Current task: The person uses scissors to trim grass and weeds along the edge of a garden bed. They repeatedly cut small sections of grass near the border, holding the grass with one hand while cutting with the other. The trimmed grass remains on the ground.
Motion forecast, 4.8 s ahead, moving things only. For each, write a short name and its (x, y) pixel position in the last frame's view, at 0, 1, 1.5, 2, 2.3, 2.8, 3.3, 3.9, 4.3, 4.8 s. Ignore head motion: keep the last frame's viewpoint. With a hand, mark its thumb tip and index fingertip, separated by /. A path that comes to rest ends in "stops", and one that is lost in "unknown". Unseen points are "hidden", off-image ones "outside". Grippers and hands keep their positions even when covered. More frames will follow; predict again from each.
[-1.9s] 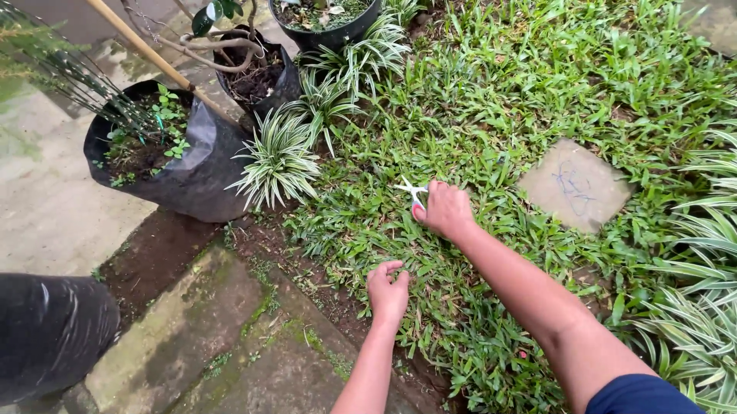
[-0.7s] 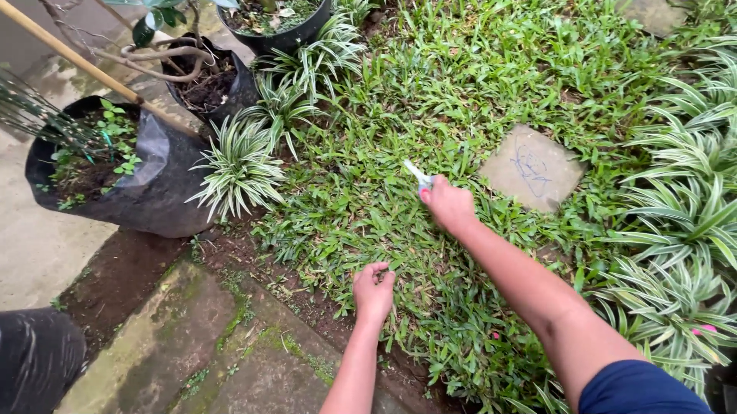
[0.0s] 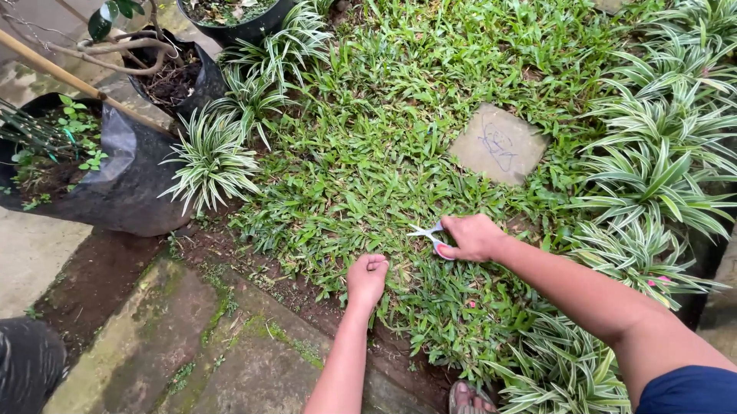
small scissors with blue and pink handles: (430, 233) (418, 226) (420, 244) (414, 246) (416, 236) (411, 241) (409, 237) (413, 236) (408, 246) (415, 249)
left hand: (388, 266)/(385, 261) (380, 272)/(378, 266) (382, 263)/(377, 244) (371, 253)/(370, 254) (368, 255)/(368, 255) (372, 250)/(372, 252) (370, 236)/(369, 238) (369, 239)/(368, 240) (370, 244)/(368, 244) (372, 257)/(374, 254)
right hand: (438, 246)/(452, 234) (426, 243)/(440, 235) (430, 259)/(443, 247) (424, 261)/(437, 252) (426, 250)/(438, 243) (421, 250)/(426, 233) (424, 240)/(421, 225) (426, 244)/(426, 228) (421, 255)/(425, 243) (430, 262)/(436, 240)

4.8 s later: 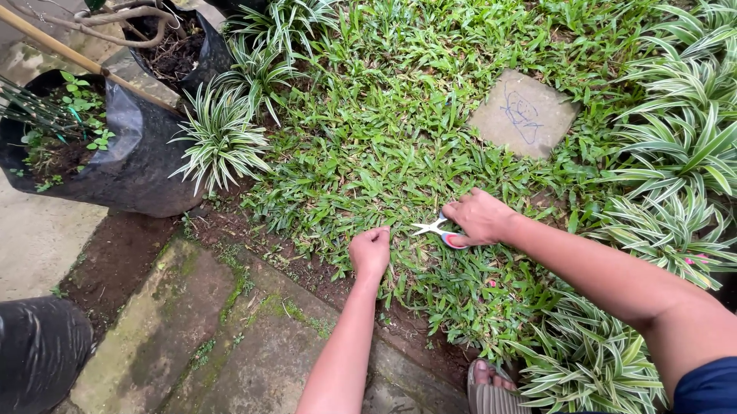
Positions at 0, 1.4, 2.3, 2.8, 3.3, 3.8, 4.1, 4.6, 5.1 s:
small scissors with blue and pink handles: (433, 228) (432, 234) (430, 230) (428, 230) (440, 224) (490, 166) (515, 152) (489, 169) (479, 186)
left hand: (389, 236)/(391, 232) (391, 240)/(392, 236) (392, 241)/(393, 237) (393, 242)/(394, 238) (406, 244)/(402, 231) (409, 241)/(414, 233) (359, 240)/(360, 228) (440, 267)/(448, 258) (439, 270)/(448, 262)
right hand: (450, 241)/(455, 218) (443, 250)/(454, 230) (444, 241)/(452, 231) (438, 245)/(450, 232) (452, 238)/(462, 222) (485, 180)/(498, 181) (511, 172)/(517, 161) (486, 180)/(493, 184) (471, 199)/(498, 207)

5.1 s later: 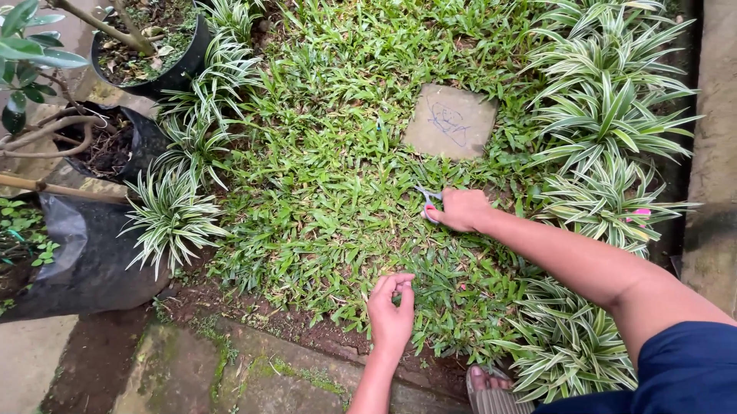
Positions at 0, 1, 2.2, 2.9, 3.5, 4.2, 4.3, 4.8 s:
small scissors with blue and pink handles: (427, 197) (423, 198) (450, 190) (460, 179) (428, 194) (430, 208) stops
left hand: (407, 288)/(413, 278) (417, 283)/(408, 260) (420, 285)/(408, 261) (416, 277)/(405, 251) (419, 229)/(406, 201) (423, 236)/(406, 200) stops
right hand: (422, 211)/(450, 212) (423, 201)/(436, 214) (452, 200)/(470, 201) (458, 191)/(470, 195) (433, 208)/(447, 208) (429, 218)/(438, 227) (428, 217)/(437, 229) (421, 209)/(432, 225)

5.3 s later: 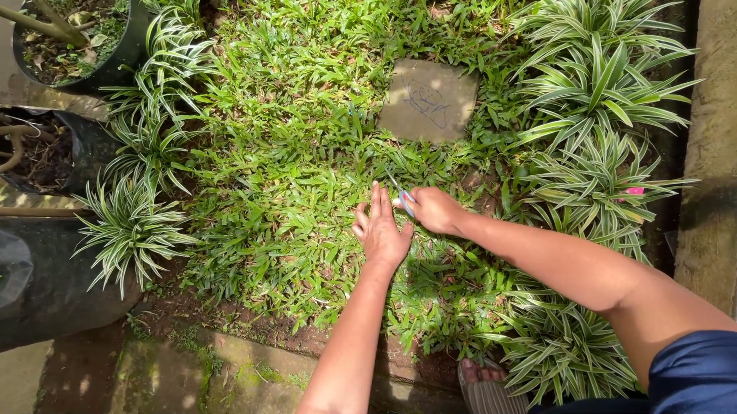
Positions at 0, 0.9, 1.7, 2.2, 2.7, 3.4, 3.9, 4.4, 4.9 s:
small scissors with blue and pink handles: (402, 194) (398, 203) (398, 200) (405, 193) (403, 200) (410, 189) (420, 177) (413, 183) (409, 189)
left hand: (406, 227)/(383, 191) (402, 229)/(381, 192) (398, 226)/(376, 189) (326, 239)/(328, 235) (352, 235)/(335, 217) (351, 238)/(353, 231) (408, 251)/(409, 242) (369, 230)/(368, 229) (290, 261)/(277, 256)
right hand: (403, 207)/(413, 218) (400, 210)/(411, 224) (398, 209)/(412, 220) (401, 197)/(413, 208) (405, 207)/(412, 216) (418, 203)/(431, 201) (424, 191)/(436, 191) (419, 198)/(430, 196) (414, 206)/(427, 202)

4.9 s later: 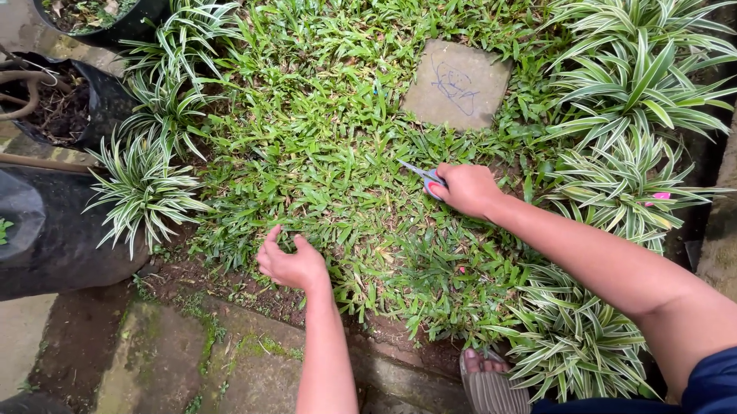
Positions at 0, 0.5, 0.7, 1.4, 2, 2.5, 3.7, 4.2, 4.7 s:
small scissors with blue and pink handles: (426, 176) (423, 220) (424, 223) (430, 210) (428, 217) (407, 231) stops
left hand: (299, 237)/(287, 231) (370, 235)/(366, 224) (387, 235)/(385, 227) (359, 241)/(353, 230) (371, 244)/(370, 239) (382, 232)/(379, 231) stops
right hand: (430, 193)/(443, 191) (420, 223)/(442, 235) (420, 227)/(442, 236) (432, 222)/(448, 230) (430, 225)/(445, 230) (412, 241)/(431, 241) stops

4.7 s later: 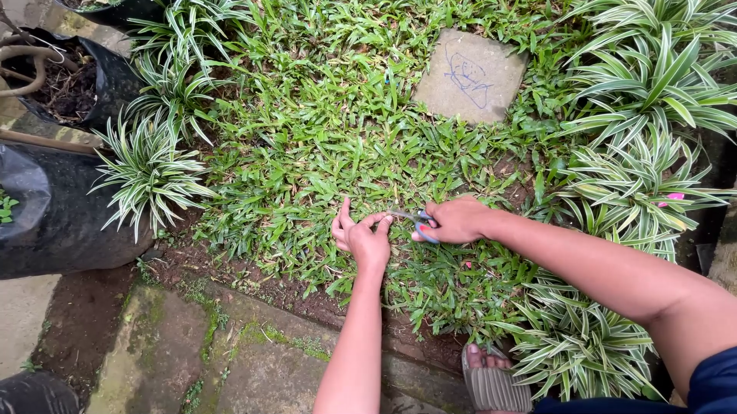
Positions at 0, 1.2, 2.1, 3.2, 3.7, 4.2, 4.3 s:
small scissors with blue and pink handles: (417, 219) (416, 216) (412, 223) (410, 217) (416, 214) (430, 205) (422, 209)
left hand: (389, 220)/(387, 218) (331, 243)/(331, 237) (310, 248)/(309, 239) (364, 252)/(369, 243) (384, 257)/(387, 245) (372, 252)/(369, 240) (375, 246)/(371, 231)
right hand: (416, 232)/(436, 232) (418, 231)/(437, 235) (414, 233)/(434, 238) (418, 229)/(431, 229) (427, 226)/(442, 216) (436, 216)/(451, 214) (427, 221)/(446, 219)

